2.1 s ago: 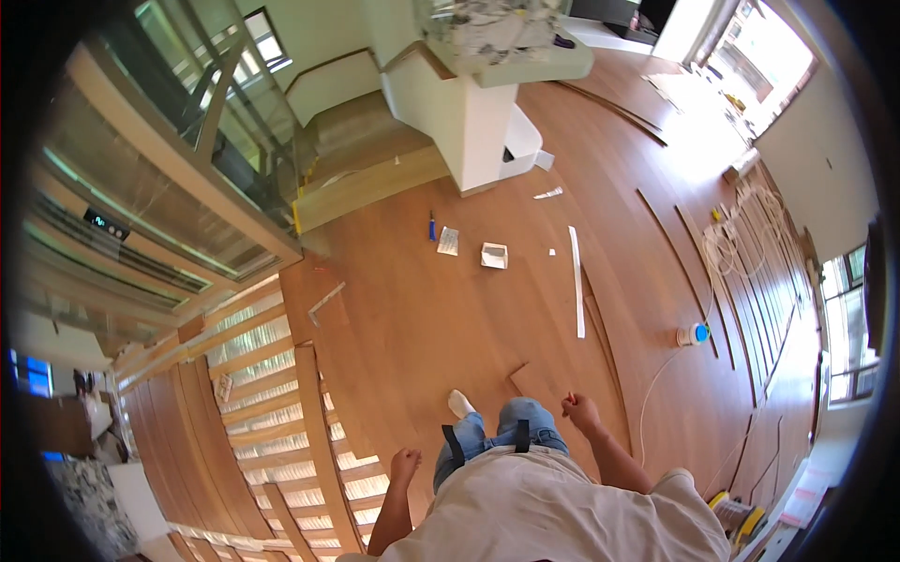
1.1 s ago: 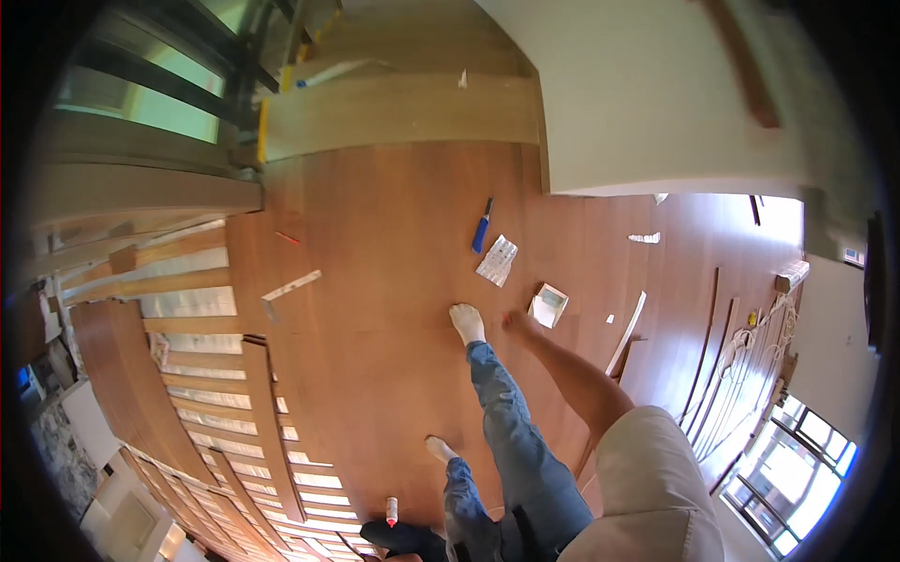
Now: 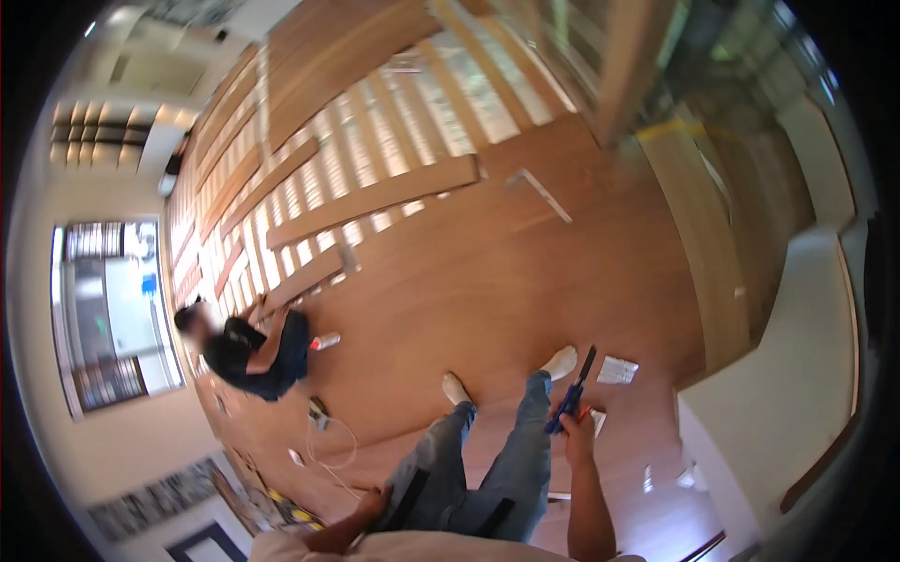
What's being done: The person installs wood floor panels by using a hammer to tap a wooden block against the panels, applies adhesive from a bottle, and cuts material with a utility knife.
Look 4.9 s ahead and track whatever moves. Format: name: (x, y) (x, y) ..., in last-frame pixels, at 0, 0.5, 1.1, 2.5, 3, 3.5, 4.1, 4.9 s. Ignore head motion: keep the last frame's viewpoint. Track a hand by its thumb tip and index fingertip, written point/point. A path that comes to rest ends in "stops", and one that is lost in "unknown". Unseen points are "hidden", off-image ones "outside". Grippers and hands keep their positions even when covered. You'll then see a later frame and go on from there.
blue utility knife: (567, 405) (280, 508) (230, 494) (192, 483) (196, 487) (185, 478) (176, 470) (156, 434)
dark snap-off knife blade: (588, 362) (352, 408) (272, 447) (219, 481) (215, 480) (197, 466) (183, 462) hidden
red pencil: (584, 413) (440, 441) (289, 442) (220, 471) (218, 480) (205, 470) (190, 460) (167, 431)
left hand: (384, 488)/(376, 495) (373, 456)/(390, 446) (292, 454)/(299, 443) (227, 478)/(229, 472) (222, 484)/(224, 480) (204, 475)/(206, 473) (188, 465)/(190, 465) (167, 431)/(168, 425)
right hand: (559, 410)/(558, 401) (370, 435)/(386, 446) (288, 451)/(299, 453) (220, 477)/(225, 475) (216, 482)/(221, 479) (203, 473)/(209, 475) (189, 463)/(193, 463) (165, 432)/(170, 437)

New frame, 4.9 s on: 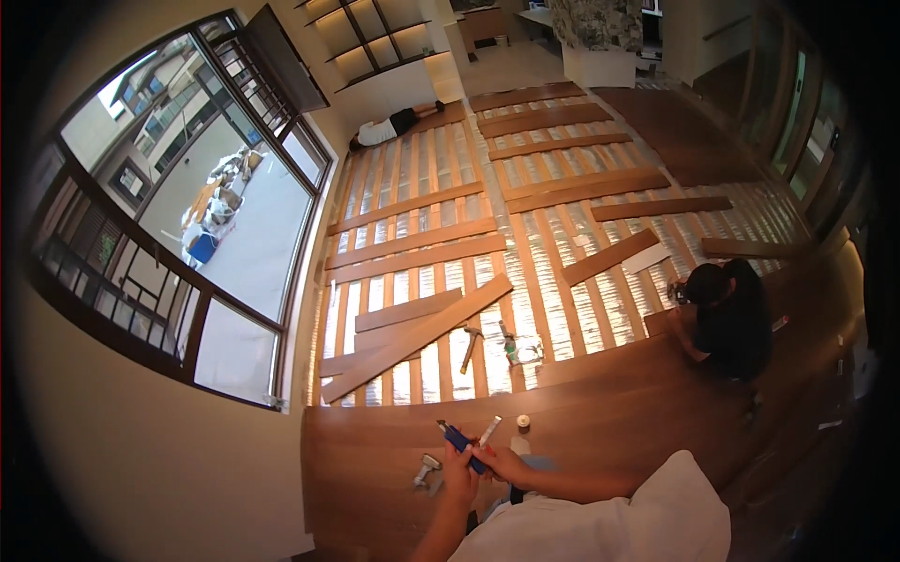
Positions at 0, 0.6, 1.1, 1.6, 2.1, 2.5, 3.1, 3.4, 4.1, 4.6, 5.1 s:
blue utility knife: (463, 445) (439, 375) (417, 356) (447, 373) (468, 423) (472, 428) (466, 423) stops
claw hammer with wooden handle: (470, 347) (470, 347) (470, 347) (470, 347) (470, 347) (470, 347) (470, 347) (471, 350) (496, 402) (498, 410) (506, 394)
dark snap-off knife blade: hidden hidden hidden (479, 419) (506, 418) (512, 414) (520, 378) stops
red pencil: (485, 447) (457, 382) (481, 404) (495, 416) (502, 422) (508, 420) (517, 380) (514, 395) (500, 392) stops
left hand: (468, 448)/(456, 432) (435, 373)/(441, 366) (420, 357)/(431, 354) (446, 380)/(451, 379) (461, 429)/(467, 426) (467, 433)/(469, 432) (480, 371)/(477, 367) (470, 363)/(464, 358) (481, 406)/(483, 404) (511, 383)/(511, 381) (514, 383)/(512, 382)
right hand: (475, 449)/(480, 470) (449, 395)/(443, 398) (414, 390)/(415, 388) (467, 432)/(465, 432) (501, 425)/(499, 426) (510, 426)/(511, 430) (519, 381)/(515, 384) (516, 397)/(519, 400) (501, 404)/(503, 405) (499, 415)/(501, 417) (507, 401)/(511, 402)

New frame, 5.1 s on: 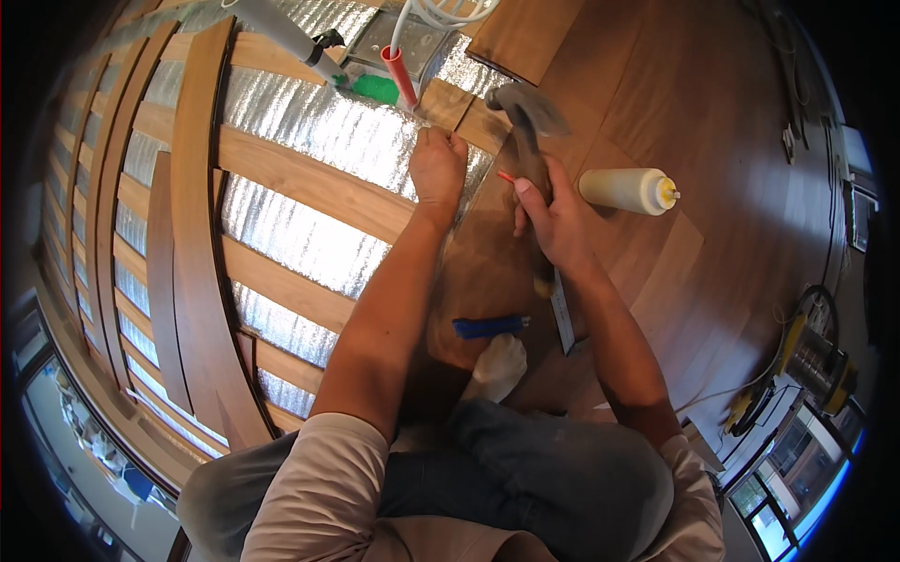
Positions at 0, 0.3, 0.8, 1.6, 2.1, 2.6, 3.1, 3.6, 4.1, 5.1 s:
claw hammer with wooden handle: (532, 166) (515, 144) (500, 147) (516, 128) (512, 149) (504, 167) (516, 161) (500, 173) (509, 153) (517, 152)
left hand: (452, 135)/(447, 139) (458, 136)/(450, 140) (458, 137)/(451, 140) (456, 137)/(451, 138) (462, 137)/(456, 137) (396, 164)/(393, 162) (381, 163)/(381, 164) (387, 163)/(385, 164) stops
right hand: (519, 184)/(520, 176) (511, 159)/(513, 164) (500, 157)/(505, 166) (513, 153)/(518, 162) (510, 163)/(517, 168) (511, 174)/(516, 172) (516, 182)/(506, 194) (504, 183)/(498, 194) (516, 180)/(503, 192) (525, 162)/(513, 178)

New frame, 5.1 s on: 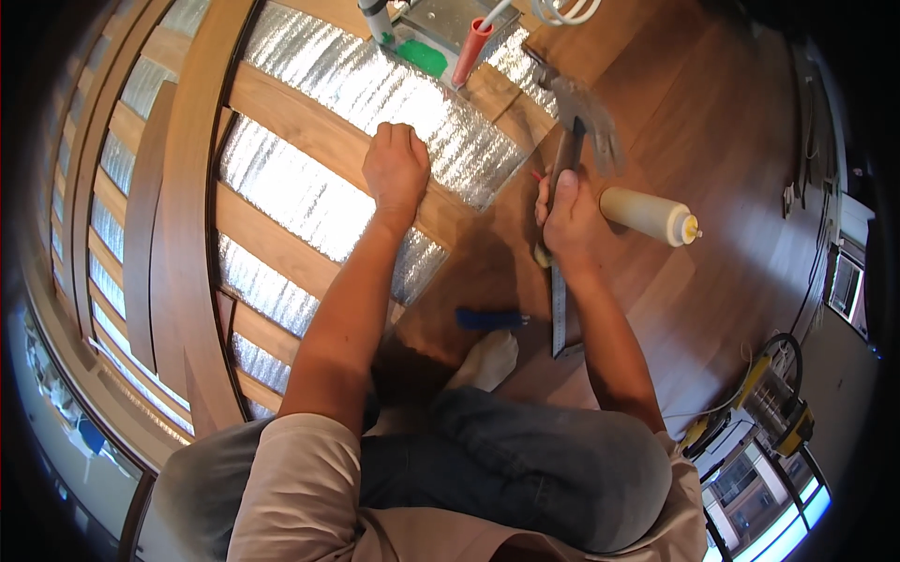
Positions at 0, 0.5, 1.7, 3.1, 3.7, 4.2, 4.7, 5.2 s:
claw hammer with wooden handle: (567, 155) (581, 139) (564, 143) (583, 115) (585, 115) (618, 179) (606, 270) (594, 274)
dark snap-off knife blade: (505, 110) (505, 110) (505, 110) (511, 102) (513, 99) (522, 101) (495, 133) (477, 152)
left hand: (416, 136)/(412, 138) (416, 134)/(412, 134) (420, 133)/(418, 133) (498, 119)/(489, 124) (500, 119)/(489, 122) (503, 114)/(494, 117) (488, 128)/(475, 135) (450, 170)/(443, 175)
right hand: (566, 165)/(547, 176) (578, 143)/(557, 160) (561, 151)/(536, 163) (563, 138)/(550, 162) (568, 142)/(549, 159) (582, 198)/(570, 209) (571, 276)/(582, 267) (569, 276)/(590, 269)

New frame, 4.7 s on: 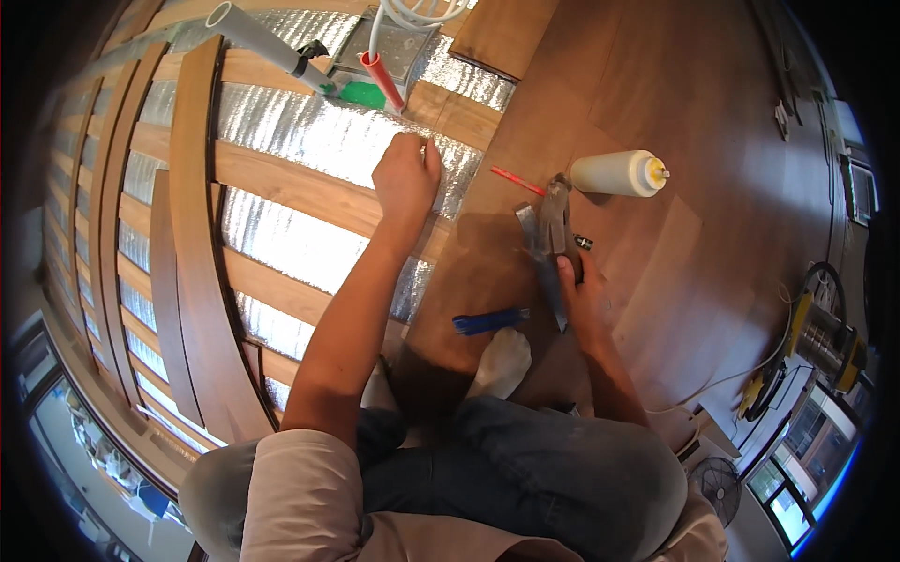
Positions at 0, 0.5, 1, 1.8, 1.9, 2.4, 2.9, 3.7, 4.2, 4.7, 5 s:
blue utility knife: (489, 320) (489, 320) (489, 320) (489, 320) (489, 320) (489, 320) (489, 320) (489, 320) (517, 315) (470, 220) (456, 185)
dark snap-off knife blade: (425, 146) (424, 167) (424, 165) (452, 159) (453, 156) (476, 162) (519, 205) (533, 229) (585, 232) (540, 242) (498, 270)
small black knife slider: (584, 242) (584, 242) (584, 242) (584, 242) (591, 231) (528, 310) (522, 255) (546, 270) (561, 280) (529, 295) (504, 318)
left hand: (434, 142)/(423, 152) (417, 190)/(410, 198) (415, 181)/(403, 177) (449, 173)/(446, 170) (450, 171)/(447, 168) (472, 179)/(468, 175) (520, 215)/(514, 207) (531, 247)/(523, 244) (501, 318)/(506, 302) (467, 202)/(467, 204) (449, 158)/(449, 162)
right hand: (561, 260)/(573, 248) (563, 261)/(582, 249) (561, 257)/(581, 247) (587, 244)/(591, 231) (589, 241)/(593, 230) (533, 312)/(526, 308) (524, 256)/(520, 238) (528, 267)/(522, 262) (573, 262)/(560, 267) (533, 273)/(523, 280) (505, 303)/(498, 311)

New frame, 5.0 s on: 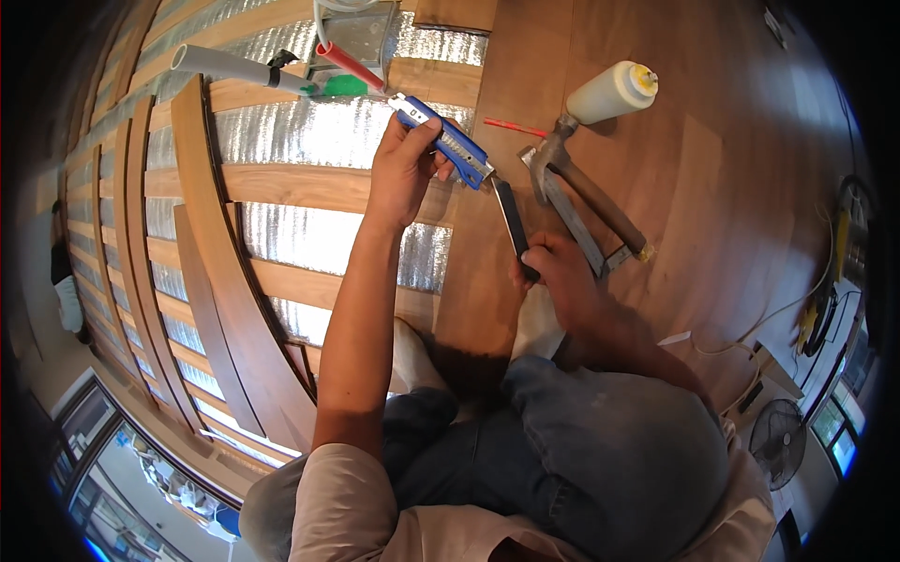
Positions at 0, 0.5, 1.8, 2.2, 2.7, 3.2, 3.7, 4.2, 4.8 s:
blue utility knife: (443, 140) (460, 146) (512, 197) (532, 202) (606, 195) (643, 175) (626, 185) stops
claw hammer with wooden handle: (588, 192) (588, 192) (588, 192) (588, 192) (588, 192) (588, 192) (574, 176) (435, 97) (471, 54)
small black knife slider: (529, 268) (533, 267) (537, 239) hidden hidden hidden hidden hidden hidden
left hand: (433, 118)/(435, 122) (453, 123)/(454, 127) (515, 168)/(509, 171) (539, 185)/(535, 185) (565, 220)/(557, 217) (312, 315)/(304, 311) (337, 278)/(334, 281) stops
right hand: (528, 253)/(522, 263) (532, 254)/(527, 258) (540, 251)/(532, 219) (552, 232)/(538, 229) (623, 217)/(613, 228) (641, 202)/(649, 200) (596, 211)/(604, 203) (462, 118)/(467, 139) (515, 88)/(490, 109)

